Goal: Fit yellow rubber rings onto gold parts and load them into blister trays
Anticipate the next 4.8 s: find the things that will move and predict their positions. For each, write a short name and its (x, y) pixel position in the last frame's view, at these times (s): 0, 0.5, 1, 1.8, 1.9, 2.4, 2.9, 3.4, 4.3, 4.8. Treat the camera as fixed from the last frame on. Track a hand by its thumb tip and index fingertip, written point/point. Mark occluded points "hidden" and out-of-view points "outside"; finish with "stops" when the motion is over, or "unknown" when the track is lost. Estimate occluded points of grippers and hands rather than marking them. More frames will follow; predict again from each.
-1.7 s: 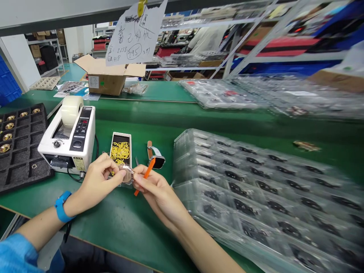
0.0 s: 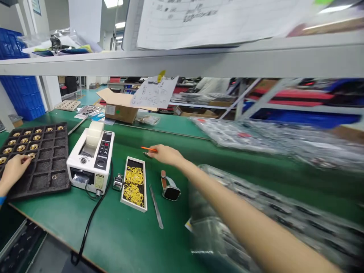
orange plastic stick: (150, 149) (178, 160) (209, 209) (182, 216) (182, 228) (188, 233) (169, 233) (201, 234) (166, 221) (152, 211)
gold watch case: (164, 180) (180, 154) stops
gold watch case: (30, 156) (27, 154) (116, 181) (153, 189) (152, 189) (161, 196) (157, 195) (155, 200) (156, 207) (139, 182)
left hand: (35, 160)/(34, 163) (42, 151)/(31, 159) (113, 179)/(108, 174) (140, 193)/(145, 181) (140, 193)/(145, 180) (150, 200)/(151, 186) (148, 198)/(148, 187) (155, 207)/(148, 197) (147, 218)/(159, 204) (132, 187)/(133, 174)
right hand: (146, 152)/(149, 156) (177, 162)/(174, 164) (218, 191)/(187, 201) (165, 209)/(156, 206) (164, 216)/(153, 212) (168, 216)/(161, 210) (159, 220)/(150, 210) (180, 216)/(169, 206) (154, 209)/(152, 212) (150, 208)/(143, 207)

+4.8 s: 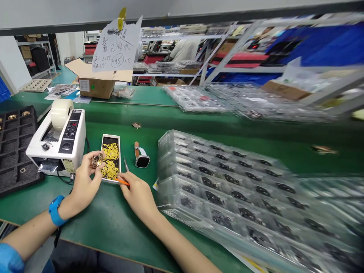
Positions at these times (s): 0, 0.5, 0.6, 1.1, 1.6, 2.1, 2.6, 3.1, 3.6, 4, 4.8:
orange plastic stick: (123, 182) (116, 181) (114, 176) (235, 198) (242, 195) (145, 170) (142, 174) (139, 177) (129, 185) (129, 180) (136, 192)
gold watch case: (97, 162) (103, 165) (100, 164) (103, 167) (103, 169) (108, 168) (117, 175) (117, 176) (113, 176) (112, 177) (112, 179)
dark round watch cover: hidden hidden hidden hidden hidden (119, 169) (118, 175) (118, 175) (114, 175) (112, 175) hidden
left hand: (101, 166)/(101, 153) (106, 169)/(107, 159) (104, 166)/(104, 158) (106, 169)/(105, 160) (106, 173)/(106, 160) (112, 174)/(112, 157) (119, 183)/(121, 164) (121, 186)/(123, 166) (118, 176)/(115, 168) (115, 178)/(116, 174) (119, 182)/(118, 172)
right hand: (122, 180)/(116, 180) (122, 180)/(119, 179) (119, 177)/(115, 174) (237, 198)/(209, 190) (213, 186)/(213, 195) (122, 166)/(124, 174) (120, 171)/(121, 176) (121, 172)/(121, 177) (116, 174)/(117, 175) (116, 174)/(117, 181) (119, 178)/(114, 178)

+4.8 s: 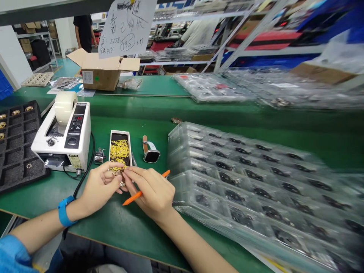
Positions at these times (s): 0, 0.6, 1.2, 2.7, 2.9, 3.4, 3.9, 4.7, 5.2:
orange plastic stick: (146, 189) (147, 188) (147, 193) (140, 185) (148, 186) (149, 177) stops
gold watch case: (120, 175) (120, 177) (121, 178) (124, 173) (129, 162) (122, 169) (125, 170) (124, 176) (123, 174)
dark round watch cover: hidden hidden (122, 177) hidden (128, 162) (121, 170) (124, 170) (124, 176) (123, 174)
left hand: (128, 178)/(126, 168) (124, 179)/(128, 171) (124, 177)/(119, 173) (118, 176)/(127, 169) (100, 184)/(104, 175) (64, 161)/(67, 167) (75, 159)/(77, 167) (121, 173)/(118, 181) (119, 171)/(113, 178)
right hand: (127, 174)/(122, 173) (126, 178)/(124, 177) (129, 176)/(131, 173) (125, 170)/(128, 182) (128, 171)/(130, 177) (130, 174)/(127, 179) (136, 170)/(133, 175) (133, 174)/(131, 181) (130, 174)/(128, 181)

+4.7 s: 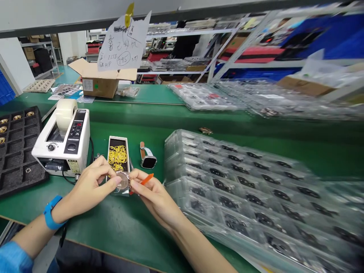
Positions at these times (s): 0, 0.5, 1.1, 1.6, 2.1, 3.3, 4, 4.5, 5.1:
orange plastic stick: (145, 180) (143, 181) (141, 183) (138, 186) (140, 178) (136, 192) (120, 205) (133, 198) (151, 187)
gold watch case: (122, 181) (121, 180) (116, 190) (124, 182) (117, 174) (123, 126) (121, 131) stops
gold watch case: (1, 140) (1, 140) (1, 140) (1, 140) (1, 140) hidden hidden outside (110, 168)
dark round watch cover: (122, 181) (121, 180) (116, 190) (117, 181) (118, 173) hidden hidden hidden hidden
left hand: (119, 178)/(116, 186) (117, 176)/(111, 183) (131, 196)/(134, 185) (119, 182)/(133, 177) (125, 174)/(122, 171) (134, 112)/(128, 110) (5, 140)/(5, 140) outside (109, 159)/(110, 159)
right hand: (130, 180)/(128, 186) (128, 179)/(126, 186) (125, 187)/(121, 189) (133, 174)/(131, 181) (123, 175)/(125, 176) (127, 186)/(119, 188) (115, 197)/(113, 195) unknown

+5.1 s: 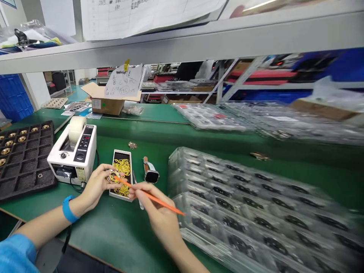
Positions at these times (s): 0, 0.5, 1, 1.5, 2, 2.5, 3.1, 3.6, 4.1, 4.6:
orange plastic stick: (150, 196) (139, 205) (136, 220) (137, 207) (150, 206) (134, 203) (142, 201) (129, 194) (128, 213) (256, 209)
gold watch case: (114, 177) (113, 173) (109, 171) (115, 177) (111, 179) (120, 182) (120, 179) (120, 179) (122, 184) (116, 180)
left hand: (113, 168)/(114, 169) (112, 170)/(119, 167) (114, 175)/(116, 165) (119, 185)/(123, 171) (120, 181)/(119, 175) (125, 190)/(127, 178) (117, 183)/(122, 173) (118, 183)/(121, 173) (124, 189)/(122, 176) (116, 183)/(118, 172)
right hand: (138, 188)/(132, 190) (130, 198)/(120, 194) (128, 207)/(116, 200) (130, 199)/(120, 188) (141, 198)/(130, 186) (127, 191)/(124, 189) (130, 192)/(130, 199) (125, 190)/(123, 193) (116, 203)/(114, 205) (234, 205)/(221, 204)

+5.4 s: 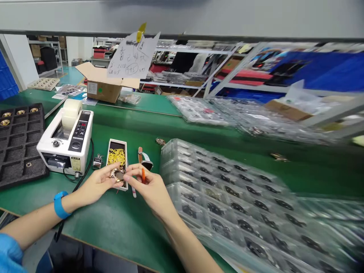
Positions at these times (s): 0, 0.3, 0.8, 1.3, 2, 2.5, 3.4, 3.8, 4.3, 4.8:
orange plastic stick: (143, 176) (143, 178) (141, 180) (133, 183) (138, 195) (141, 192) (140, 193) (138, 191) (137, 195) (134, 198)
gold watch case: (118, 175) (120, 177) (120, 176) (118, 176) (116, 179) (117, 182) (116, 182) (116, 181) (115, 184) (113, 180)
dark round watch cover: (119, 175) (120, 177) (120, 176) (119, 176) (116, 179) hidden hidden hidden (115, 183) (113, 179)
left hand: (121, 180)/(123, 162) (124, 183)/(127, 165) (124, 182)/(128, 169) (125, 177)/(123, 171) (116, 179)/(119, 183) (125, 179)/(119, 176) (119, 185)/(123, 177) (120, 185)/(121, 176) (124, 183)/(118, 181) (122, 183)/(117, 184)
right hand: (123, 175)/(125, 180) (124, 177)/(123, 182) (125, 176)/(124, 183) (123, 178)/(123, 180) (123, 183)/(122, 183) (124, 178)/(119, 177) (124, 182)/(119, 182) (123, 181)/(119, 181) (125, 182)/(121, 185) (122, 184)/(122, 194)

